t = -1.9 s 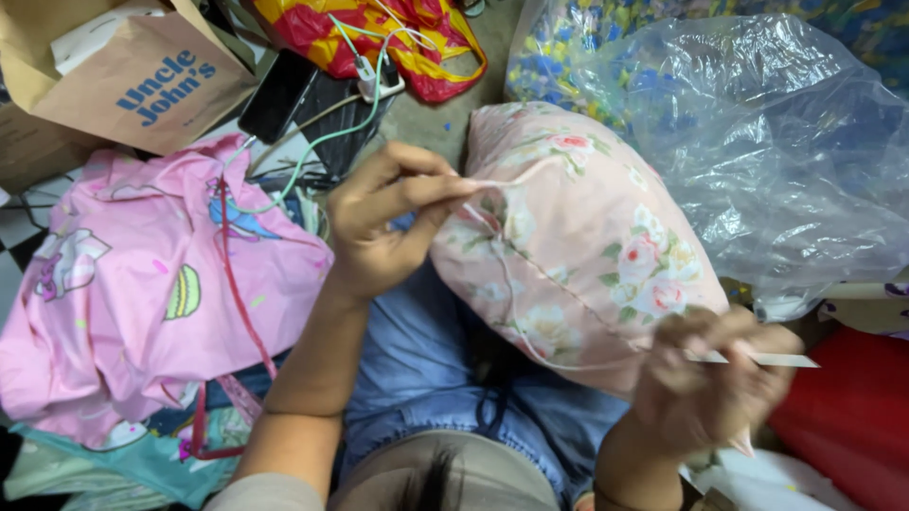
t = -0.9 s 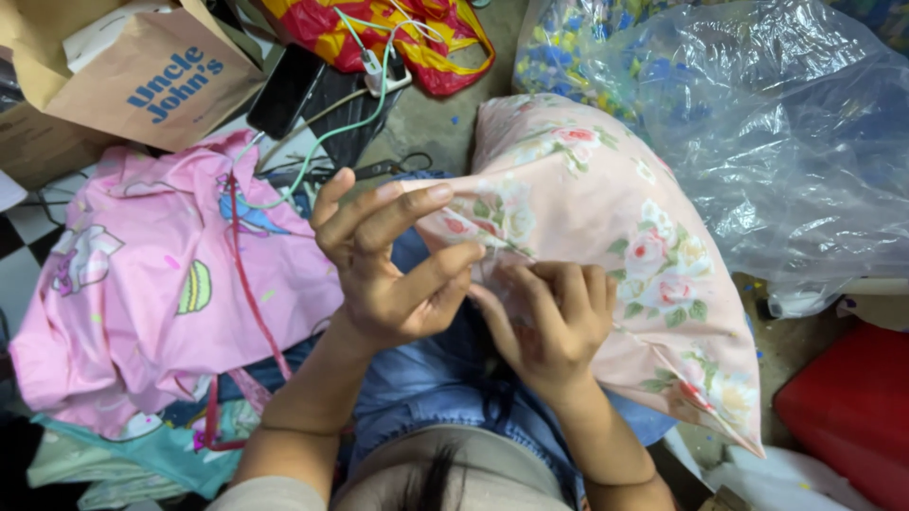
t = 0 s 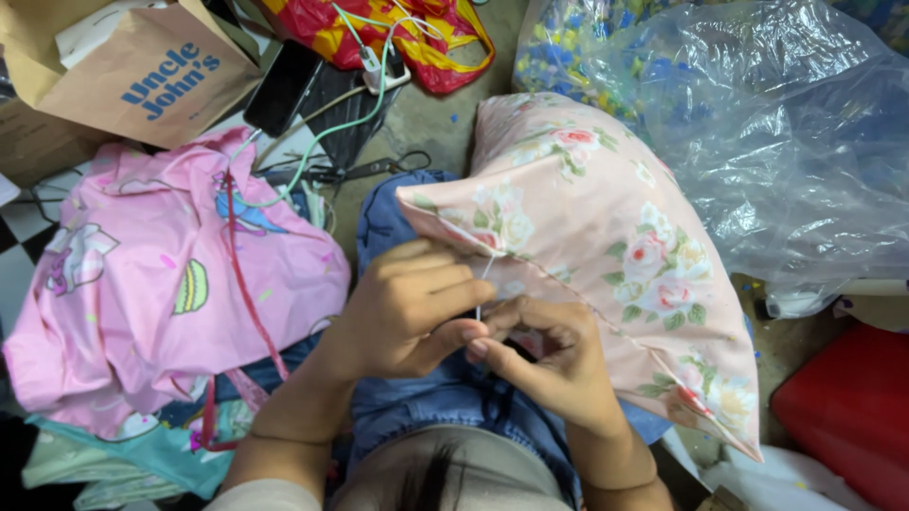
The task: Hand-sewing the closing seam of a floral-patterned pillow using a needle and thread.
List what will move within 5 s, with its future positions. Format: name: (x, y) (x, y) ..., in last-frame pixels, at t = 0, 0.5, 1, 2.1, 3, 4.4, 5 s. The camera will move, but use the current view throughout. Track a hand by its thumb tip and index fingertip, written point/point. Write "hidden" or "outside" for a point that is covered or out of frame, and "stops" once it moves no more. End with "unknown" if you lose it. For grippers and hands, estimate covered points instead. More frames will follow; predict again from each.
pink floral pillow: (596, 248) (596, 248) (601, 247) (592, 252) (586, 246) (583, 213) (581, 222)
needle with white thread: (480, 301) (482, 282) (522, 266) (624, 321) (613, 277) (510, 230) (550, 260)
left hand: (486, 328)/(501, 293) (476, 256)/(488, 242) (493, 268)/(492, 233) (502, 219)/(514, 218) (506, 217)/(514, 215) (504, 223)/(507, 216) (513, 225)/(517, 227)
right hand: (469, 339)/(475, 340) (485, 299)/(484, 293) (547, 272)/(549, 273) (700, 396)/(712, 371) (691, 284)/(717, 310) (514, 229)/(513, 235) (572, 249)/(586, 246)

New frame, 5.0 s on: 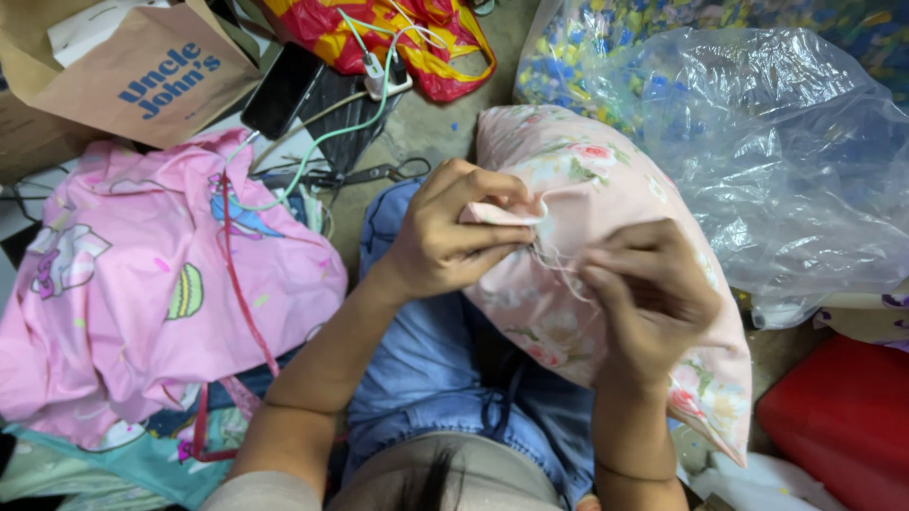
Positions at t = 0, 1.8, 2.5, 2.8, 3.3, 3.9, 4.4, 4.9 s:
pink floral pillow: (594, 234) (613, 278) (603, 257) stops
needle with white thread: (565, 271) (633, 404) (556, 303) (542, 331) (514, 303) (512, 304) (512, 314) (510, 298)
left hand: (530, 235)/(533, 238) (525, 235)/(531, 231) (465, 193)/(482, 204) (473, 265)/(503, 278) (498, 284)/(503, 293) (508, 253)/(523, 255) (493, 251)/(518, 255) (553, 321)/(556, 291)
right hand: (588, 261)/(601, 258) outside (600, 299)/(601, 294) (612, 291)/(640, 276) (498, 311)/(514, 286) (501, 349)/(502, 337) (502, 363)/(509, 356) (525, 316)/(524, 309)

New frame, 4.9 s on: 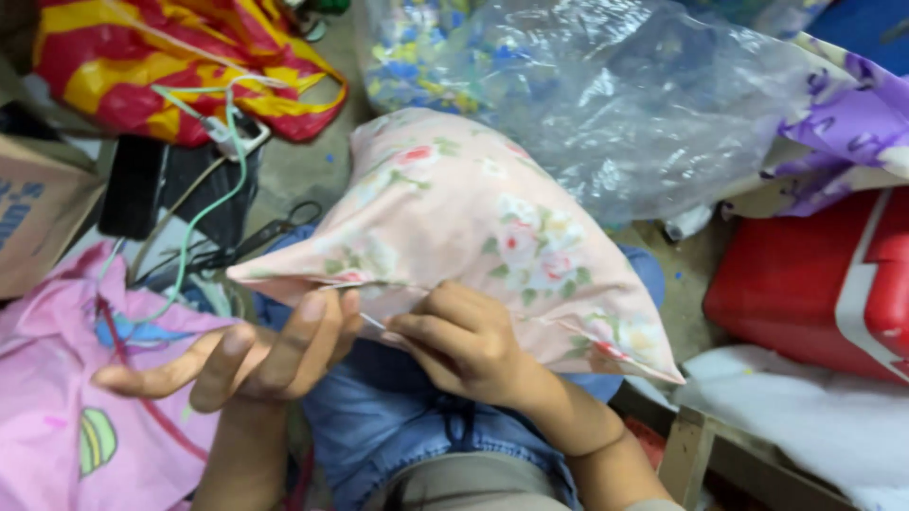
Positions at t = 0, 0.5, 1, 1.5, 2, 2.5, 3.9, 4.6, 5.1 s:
pink floral pillow: (469, 241) (479, 244) (477, 257) (478, 270) (474, 264) (477, 264) (464, 248) stops
needle with white thread: (372, 321) (378, 295) (381, 296) (426, 336) (525, 314) (574, 261) (387, 282) (390, 286) (384, 288)
left hand: (417, 328)/(419, 295) (374, 286)/(363, 267) (374, 312)/(363, 303) (361, 290)/(350, 279) (362, 277)/(360, 281) (361, 275)/(359, 278) stops
right hand: (393, 332)/(392, 325) (404, 304)/(401, 298) (392, 299)/(398, 290) (444, 401)/(437, 389) (618, 370)/(615, 364) (713, 274)/(719, 282) (411, 306)/(400, 294) (406, 303)/(398, 295) (402, 296)/(399, 294)

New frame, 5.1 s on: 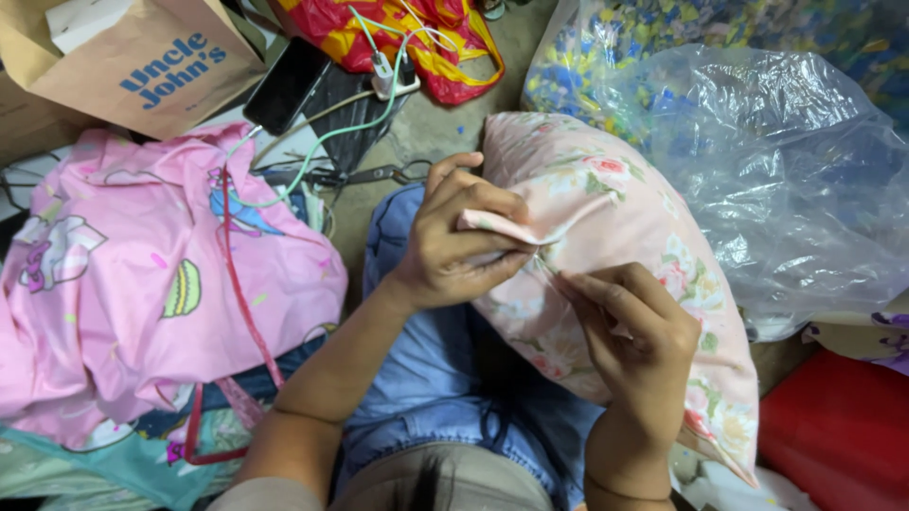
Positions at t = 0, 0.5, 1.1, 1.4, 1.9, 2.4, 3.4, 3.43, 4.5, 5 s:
pink floral pillow: (618, 258) (617, 255) (621, 271) (622, 279) (640, 265) (640, 258) (624, 265) (624, 266) (665, 272) (664, 267)
needle with white thread: (548, 268) (529, 255) (571, 291) (772, 348) (577, 268) (551, 268) (554, 307) stops
left hand: (537, 245)/(529, 246) (530, 248)/(524, 243) (534, 249)/(523, 244) (538, 253)/(528, 249) (550, 246)/(537, 247) (542, 247)/(527, 250) (535, 250)/(538, 241) (532, 248)/(536, 240) (520, 207)/(532, 199) (535, 246)/(549, 242)
right hand: (561, 283)/(562, 279) (534, 258)/(533, 257) (611, 313)/(617, 308) outside/(887, 405) (591, 292)/(607, 270) (557, 278)/(556, 281) (704, 362)/(726, 378) (713, 372)/(740, 382) (901, 368)/(857, 383) (743, 355)/(749, 357)

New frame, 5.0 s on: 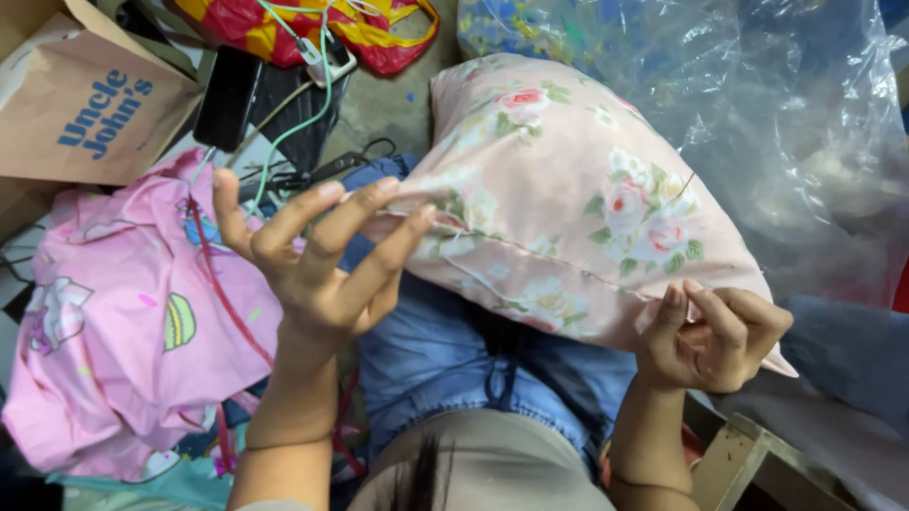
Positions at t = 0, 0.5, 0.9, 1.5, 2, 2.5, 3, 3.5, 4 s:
pink floral pillow: (568, 213) (584, 206) (572, 216) (578, 208) (594, 183) (559, 183) (536, 170) (506, 164) (495, 159)
needle with white thread: (476, 277) (476, 277) (476, 277) (476, 277) (476, 277) (416, 224) (390, 230) (390, 270) (402, 269)
left hand: (407, 229)/(429, 219) (422, 210)/(443, 192) (411, 210)/(431, 201) (436, 278)/(452, 256) (415, 195)/(417, 176) (415, 223)/(392, 220) (376, 251)/(377, 251) (352, 292)/(366, 289) (344, 287)/(355, 284)
right hand: (687, 284)/(695, 284) (564, 263)/(569, 261) (706, 267)/(705, 247) (709, 303)/(703, 316) (787, 161)/(780, 229) (441, 227)/(429, 208) (400, 219)/(388, 218) (403, 245)/(402, 229) (427, 225)/(413, 224)

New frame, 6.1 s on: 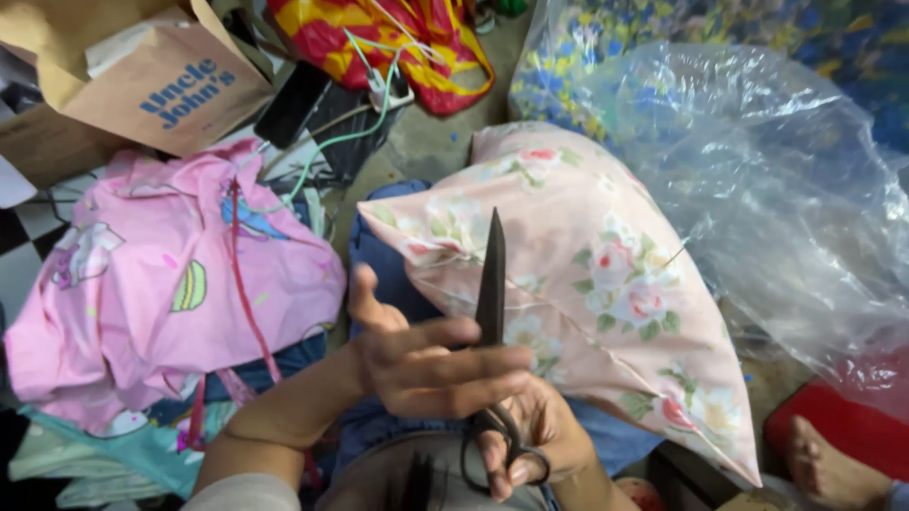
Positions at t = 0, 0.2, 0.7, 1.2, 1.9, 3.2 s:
needle with white thread: (533, 305) (533, 305) (524, 305) (510, 304) (510, 303) (442, 298)
black metal scissors: (491, 355) (524, 384) (498, 399) (497, 398) (493, 379) (408, 328)
left hand: (486, 389)/(510, 367) (468, 301)/(435, 281) (439, 266)/(449, 258) (444, 288)/(445, 280) (445, 286)/(454, 285) (317, 245)/(329, 224)
right hand: (513, 481)/(484, 435) (554, 478)/(496, 398) (526, 461)/(469, 403) (509, 457)/(466, 398) (499, 444)/(463, 388) (397, 402)/(385, 350)

